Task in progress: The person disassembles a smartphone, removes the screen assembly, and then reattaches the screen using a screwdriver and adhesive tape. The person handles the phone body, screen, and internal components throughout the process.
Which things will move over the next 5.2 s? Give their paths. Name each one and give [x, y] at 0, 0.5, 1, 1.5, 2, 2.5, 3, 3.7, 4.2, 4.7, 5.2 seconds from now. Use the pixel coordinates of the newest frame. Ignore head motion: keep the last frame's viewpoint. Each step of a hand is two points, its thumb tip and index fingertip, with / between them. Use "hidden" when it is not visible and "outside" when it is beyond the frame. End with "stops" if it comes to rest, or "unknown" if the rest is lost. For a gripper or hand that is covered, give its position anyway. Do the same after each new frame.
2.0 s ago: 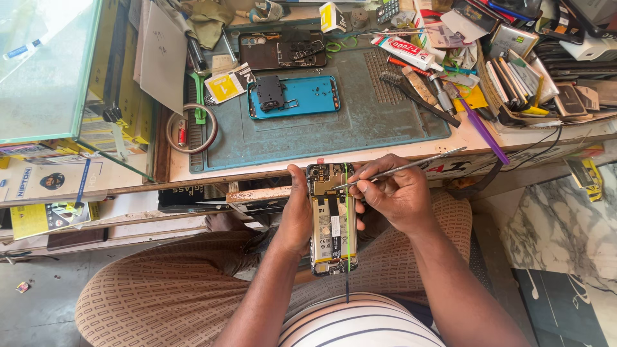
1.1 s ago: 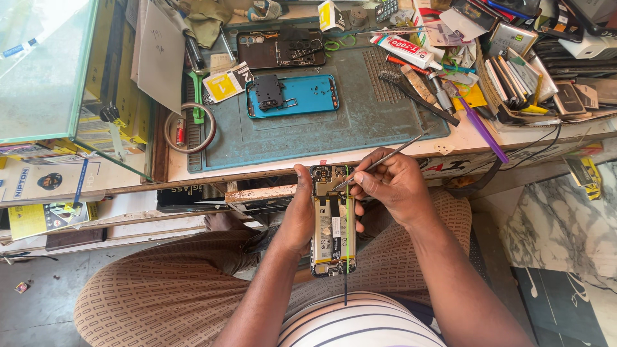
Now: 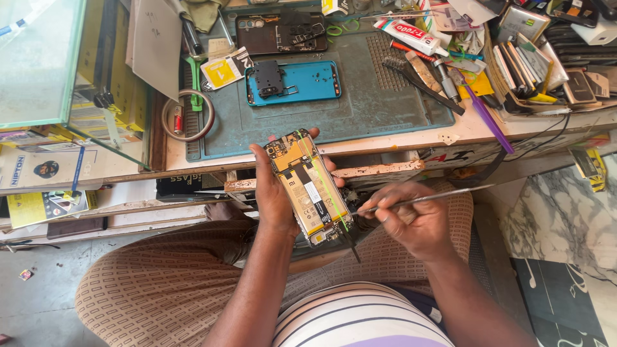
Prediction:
thin metal pry tool: [422, 200] [423, 209] [420, 215] [426, 233] [415, 253] [416, 248] [415, 254] [407, 262] [417, 250] hidden hidden
thin green tape strip: [325, 186] [319, 184] [320, 180] [318, 180] [317, 178] [318, 177] [318, 178] [316, 177] [316, 178] [325, 183] [332, 189]
left hand: [249, 149]/[315, 132] [239, 152]/[303, 130] [240, 154]/[302, 134] [239, 157]/[296, 135] [239, 158]/[293, 135] [240, 157]/[294, 135] [239, 158]/[293, 136] [238, 157]/[294, 136] [238, 157]/[295, 137] [248, 152]/[312, 138] [261, 152]/[325, 143]
right hand: [380, 214]/[383, 206] [384, 222]/[388, 216] [379, 226]/[383, 220] [380, 227]/[385, 222] [367, 237]/[373, 226] [372, 225]/[375, 223] [371, 226]/[373, 224] [368, 230]/[368, 230] [374, 235]/[377, 229] [381, 220]/[371, 216] [355, 226]/[352, 220]

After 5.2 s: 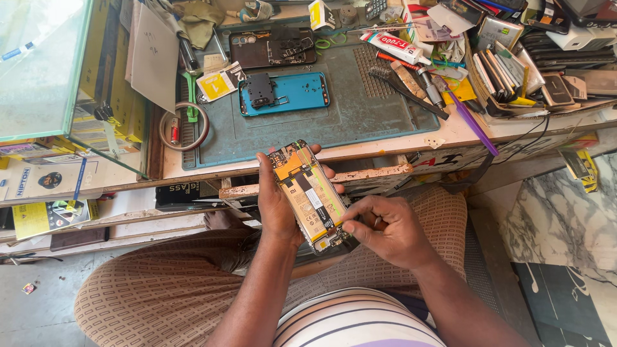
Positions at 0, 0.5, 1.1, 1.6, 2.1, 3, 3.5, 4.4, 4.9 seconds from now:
opened smartphone body: [309, 197] [311, 198] [306, 204] [300, 203] [299, 203] [302, 203] [302, 203] [321, 208] [334, 198]
blue phone back cover: [283, 93] [283, 93] [283, 93] [283, 93] [279, 83] [285, 91] [285, 81] stops
thin green tape strip: [325, 192] [326, 195] [322, 201] [315, 199] [315, 199] [317, 199] [318, 200] [336, 205] [349, 197]
left hand: [256, 157]/[317, 149] [255, 158]/[318, 151] [252, 159]/[317, 154] [243, 160]/[310, 154] [245, 158]/[311, 153] [247, 158]/[313, 154] [247, 158]/[313, 153] [278, 154]/[341, 162] [342, 189]/[313, 164]
right hand: [348, 228]/[345, 222] [368, 204]/[361, 199] [401, 103]/[400, 90] [329, 116]/[343, 67] [307, 105]/[319, 54] [313, 114]/[331, 64] [311, 101]/[329, 56] [352, 217]/[334, 221] [352, 220]/[339, 220]

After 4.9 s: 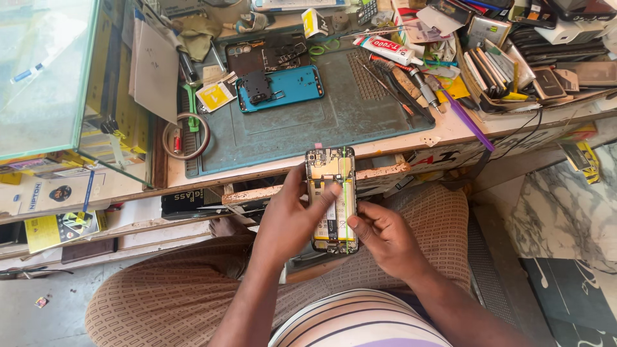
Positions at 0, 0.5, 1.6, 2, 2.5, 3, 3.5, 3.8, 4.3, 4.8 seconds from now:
opened smartphone body: [332, 200] [332, 203] [336, 251] [329, 246] [334, 256] [330, 257] [326, 257] [316, 255] [289, 235] [292, 227]
thin green tape strip: [346, 199] [345, 196] [345, 246] [340, 243] [346, 248] [352, 254] [338, 279] [330, 294] [353, 237] hidden
left hand: [338, 190]/[310, 167] [359, 210]/[309, 171] [352, 267]/[313, 209] [346, 265]/[313, 217] [348, 277]/[322, 232] [343, 276]/[319, 234] [349, 288]/[311, 234] [344, 275]/[307, 224] [318, 240]/[282, 210] [317, 232]/[281, 200]
right hand: [351, 222]/[338, 222] [348, 232]/[340, 224] [366, 235]/[353, 222] [357, 229]/[351, 223] [364, 225]/[360, 224] [362, 245]/[369, 243] [340, 288]/[348, 275] [336, 292]/[344, 284] [358, 244]/[362, 240] [384, 158]/[378, 164]

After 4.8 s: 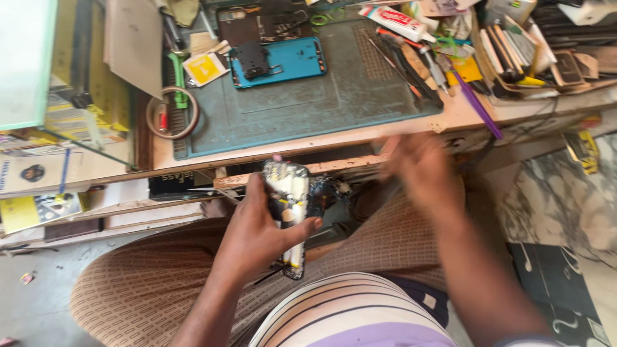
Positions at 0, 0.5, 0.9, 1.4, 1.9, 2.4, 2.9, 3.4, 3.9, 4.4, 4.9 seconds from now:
opened smartphone body: [289, 218] [326, 178] [335, 183] [337, 196] [326, 214] [320, 266] [322, 272] [321, 275] [320, 271] [320, 241] [308, 199]
left hand: [316, 225]/[278, 188] [356, 183]/[311, 147] [363, 193]/[320, 154] [368, 211]/[320, 139] [353, 225]/[312, 155] [353, 277]/[313, 226] [349, 282]/[309, 226] [347, 284]/[322, 228] [338, 267]/[317, 223] [344, 236]/[311, 200] [324, 181]/[294, 165]
right hand: [390, 146]/[383, 151] [359, 198]/[315, 182] [359, 205]/[327, 182] [347, 226]/[330, 196] [336, 248]/[323, 217] [338, 211]/[330, 195] [337, 215]/[339, 211] [337, 220]/[339, 217] [346, 224]/[343, 207] [345, 220]/[343, 182] [344, 261]/[324, 206]

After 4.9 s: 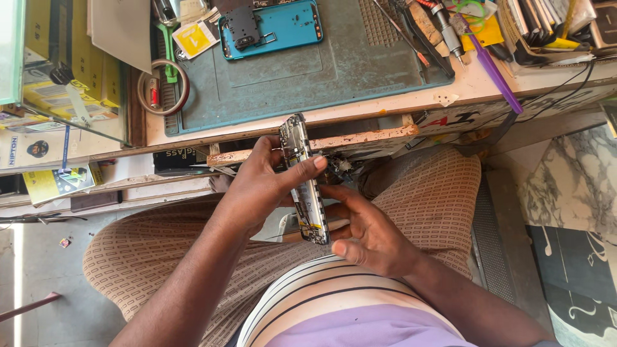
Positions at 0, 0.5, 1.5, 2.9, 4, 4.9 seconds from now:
opened smartphone body: [305, 180] [303, 178] [282, 252] [300, 237] [289, 252] [287, 258]
left hand: [321, 161]/[294, 144] [316, 158]/[286, 145] [297, 250]/[300, 200] [319, 252]/[296, 208] [279, 274]/[294, 219] [281, 277]/[298, 219]
right hand: [339, 245]/[323, 187] [332, 241]/[317, 183] [313, 213]/[310, 183] [315, 219]/[312, 181] [311, 211]/[306, 196] [306, 223]/[310, 210]

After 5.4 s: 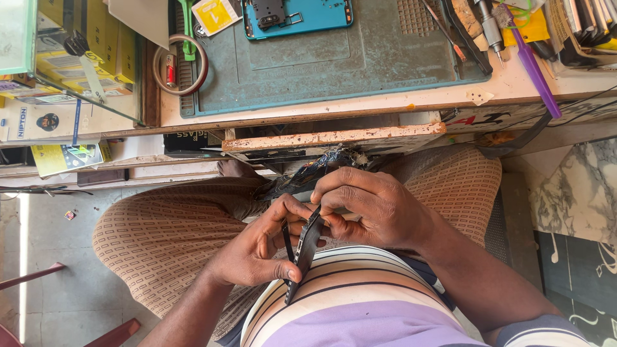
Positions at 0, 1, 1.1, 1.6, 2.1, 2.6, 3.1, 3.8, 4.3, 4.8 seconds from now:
opened smartphone body: [300, 254] [298, 255] [297, 255] [295, 255] [282, 187] [300, 165] [292, 164] [270, 155] [253, 148] [248, 149]
phone screen panel: [308, 250] [307, 251] [306, 252] [305, 256] [294, 185] [313, 162] [327, 158] [339, 158] [357, 154] [376, 152]
left hand: [295, 271]/[311, 212] [293, 272]/[311, 215] [294, 273]/[312, 215] [292, 274]/[309, 217] [293, 202]/[275, 147] [314, 174]/[285, 120] [308, 171]/[276, 119] [282, 163]/[249, 109] [263, 150]/[230, 101] [256, 149]/[223, 103]
right hand: [322, 224]/[327, 209] [323, 227]/[327, 211] [325, 225]/[330, 213] [323, 230]/[331, 218] [321, 229]/[319, 184] [315, 219]/[315, 167] [321, 216]/[325, 163] [338, 216]/[339, 163] [353, 211]/[354, 160] [371, 209]/[369, 159]

